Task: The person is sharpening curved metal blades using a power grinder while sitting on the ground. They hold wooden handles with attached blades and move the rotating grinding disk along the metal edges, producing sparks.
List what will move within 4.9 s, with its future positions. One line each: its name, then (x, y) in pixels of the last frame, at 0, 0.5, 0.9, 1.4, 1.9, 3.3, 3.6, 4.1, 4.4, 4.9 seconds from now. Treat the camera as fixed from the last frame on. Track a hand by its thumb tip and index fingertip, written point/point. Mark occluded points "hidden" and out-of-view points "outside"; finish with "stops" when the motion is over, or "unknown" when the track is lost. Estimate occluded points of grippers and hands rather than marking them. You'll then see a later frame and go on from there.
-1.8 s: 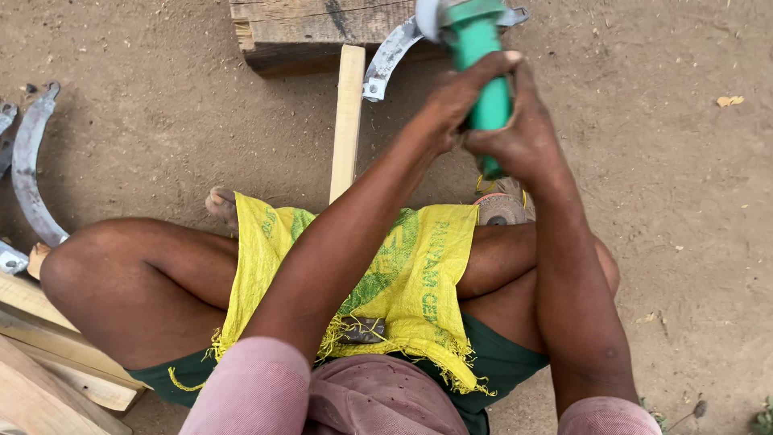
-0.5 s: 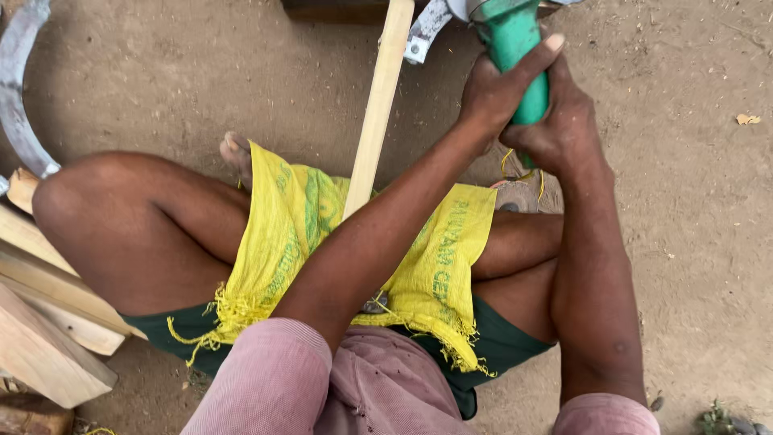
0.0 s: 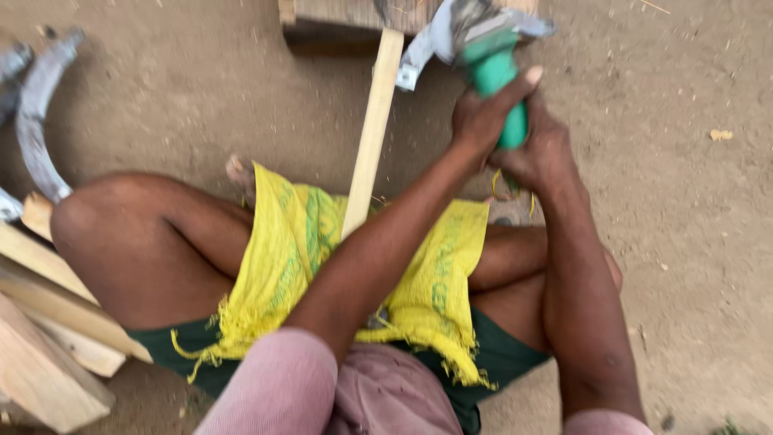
green angle grinder: (493, 70) (510, 64) (515, 76) (505, 82) (503, 64) (539, 91) (557, 90) (552, 90) (566, 83) (558, 68)
left hand: (529, 82)/(517, 98) (543, 78)/(529, 96) (549, 92)/(531, 94) (537, 96)/(526, 103) (536, 83)/(523, 89) (564, 110)/(546, 118) (585, 112)/(565, 124) (582, 108)/(562, 118) (593, 100)/(572, 115) (582, 88)/(566, 97)
right hand: (490, 145)/(526, 71) (510, 157)/(556, 74) outside/(535, 416) (527, 175)/(567, 97) (486, 143)/(519, 97) (504, 158)/(553, 98) (526, 163)/(570, 104) (522, 163)/(558, 106) (530, 150)/(565, 101) (538, 140)/(569, 87)

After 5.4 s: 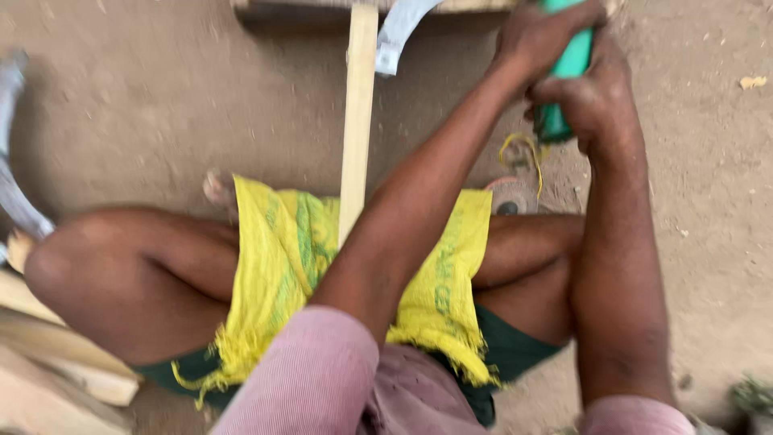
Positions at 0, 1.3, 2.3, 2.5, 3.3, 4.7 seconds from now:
green angle grinder: (568, 12) (500, 30) (506, 41) (531, 40) (494, 40) (479, 24)
left hand: (589, 27)/(567, 43) (531, 36)/(520, 46) (539, 56)/(528, 65) (565, 54)/(547, 69) (531, 53)/(523, 62) (513, 27)/(498, 43)
right hand: (539, 91)/(566, 26) (489, 119)/(526, 42) (488, 132)/(536, 50) (506, 125)/(555, 46) (490, 139)/(533, 63) (483, 118)/(508, 49)

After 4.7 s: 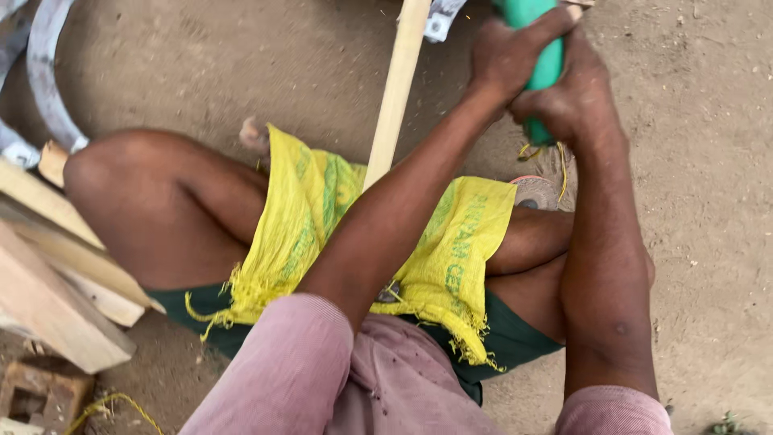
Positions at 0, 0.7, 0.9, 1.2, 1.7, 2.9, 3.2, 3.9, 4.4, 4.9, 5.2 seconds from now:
green angle grinder: (529, 12) (511, 20) (517, 21) (510, 22) (535, 11) outside (604, 25) (601, 29) outside (611, 7) (572, 9)
left hand: (563, 17)/(544, 35) (559, 30)/(541, 45) (551, 41)/(530, 57) (552, 31)/(538, 29) (574, 26)/(561, 30) (536, 16)/(524, 24) (631, 19)/(605, 30) (615, 11)/(592, 23) (563, 3)/(547, 17) (633, 26)/(604, 34) (599, 26)/(572, 43)
right hand: (519, 106)/(553, 42) (507, 115)/(545, 41) (513, 116)/(541, 62) (509, 113)/(537, 52) (516, 106)/(564, 30) (478, 103)/(529, 19) (558, 73)/(614, 20) (559, 69)/(586, 33) (499, 91)/(554, 16) (559, 89)/(606, 38) (536, 98)/(580, 39)

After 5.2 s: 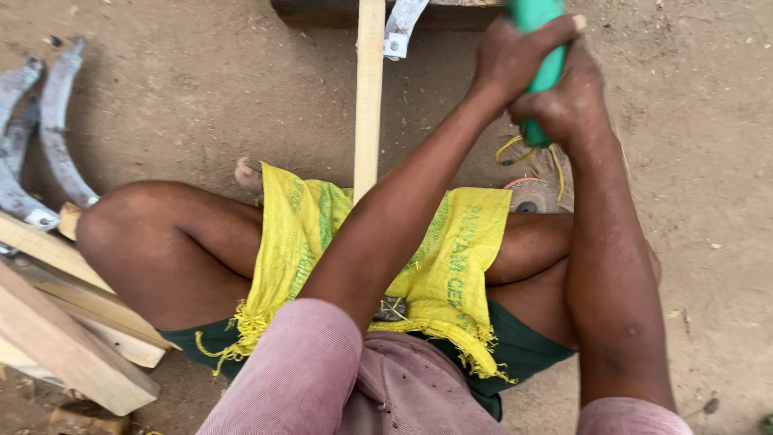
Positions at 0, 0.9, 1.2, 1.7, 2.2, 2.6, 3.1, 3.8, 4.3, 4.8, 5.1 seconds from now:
green angle grinder: (539, 12) (500, 14) (514, 8) (533, 4) (586, 28) outside outside outside outside outside (536, 14)
wooden handle with curved metal blade: (367, 94) (367, 94) (367, 94) (367, 94) (367, 94) (367, 94) (367, 94) (291, 29) (225, 15) (340, 16) (329, 6)
left hand: (568, 26)/(546, 44) (537, 34)/(523, 48) (551, 22)/(534, 36) (569, 16)/(544, 28) (597, 17)/(569, 24) (636, 16)/(593, 2) (332, 66)/(309, 23) (315, 38)/(303, 4) (152, 22)/outside (289, 5)/(315, 22) (328, 6)/outside
right hand: (514, 105)/(551, 40) (501, 115)/(527, 56) (503, 112)/(538, 40) (518, 103)/(554, 29) (547, 83)/(583, 26) (545, 75)/(597, 21) (593, 41)/outside (597, 28)/outside (608, 33)/outside (532, 75)/(556, 35) (511, 94)/outside

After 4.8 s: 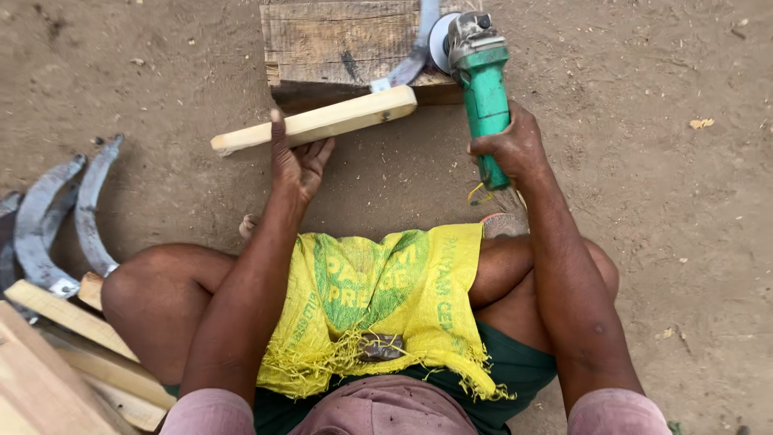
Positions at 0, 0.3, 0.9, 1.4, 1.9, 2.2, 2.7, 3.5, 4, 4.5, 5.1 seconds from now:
green angle grinder: (484, 89) (463, 104) (456, 91) (463, 98) (463, 104) (456, 88) (483, 65) (491, 79) (497, 97) (479, 75) (456, 81)
wooden handle with curved metal blade: (316, 123) (308, 118) (306, 114) (304, 113) (303, 110) (309, 110) (318, 110) stops
left hand: (276, 121)/(298, 130) (306, 118)/(296, 114) (307, 114)/(291, 111) (304, 112)/(293, 110) (304, 110)/(292, 110) (308, 110)/(299, 111) (313, 107)/(304, 107) (312, 106)/(304, 106) (310, 104)/(303, 106) (311, 104)/(307, 104) (311, 102)/(314, 102)
right hand: (471, 146)/(482, 116) (458, 162)/(481, 91) (449, 153)/(475, 94) (458, 162)/(487, 103) (460, 165)/(486, 108) (454, 154)/(480, 101) (480, 130)/(508, 76) (486, 142)/(519, 94) (493, 156)/(522, 109) (477, 133)/(506, 74) (458, 138)/(482, 92)

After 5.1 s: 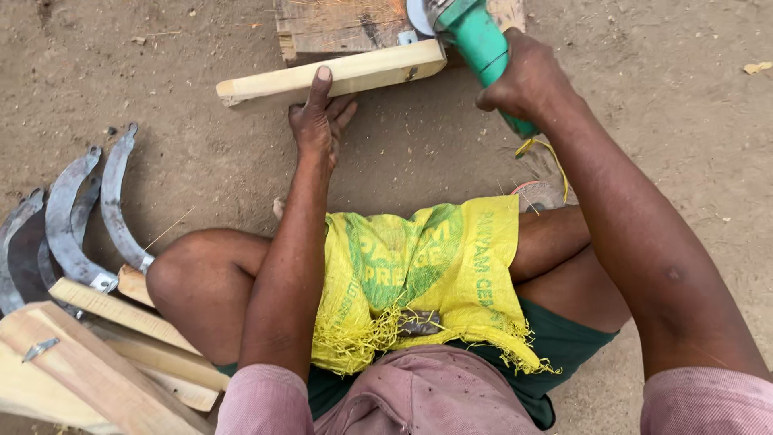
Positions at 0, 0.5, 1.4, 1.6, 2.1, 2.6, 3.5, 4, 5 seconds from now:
green angle grinder: (478, 39) (513, 25) (495, 59) (505, 47) (515, 15) (467, 73) (500, 24) (489, 34) (496, 98)
wooden handle with curved metal blade: (332, 76) (326, 82) (255, 84) (253, 86) (256, 97) (252, 92) (250, 92) (252, 94) (281, 101)
left hand: (325, 74)/(325, 76) (330, 66)/(308, 90) (276, 68)/(255, 78) (276, 71)/(235, 84) (274, 81)/(235, 90) (266, 74)/(233, 89) (269, 78)/(235, 88) (271, 75)/(235, 87) (265, 86)/(236, 97)
right hand: (482, 102)/(506, 49) (504, 82)/(542, 30) (497, 133)/(519, 77) (503, 114)/(528, 56) (500, 59)/(534, 21) (475, 143)/(496, 79) (491, 80)/(525, 22) (486, 98)/(512, 45) (482, 126)/(511, 89)

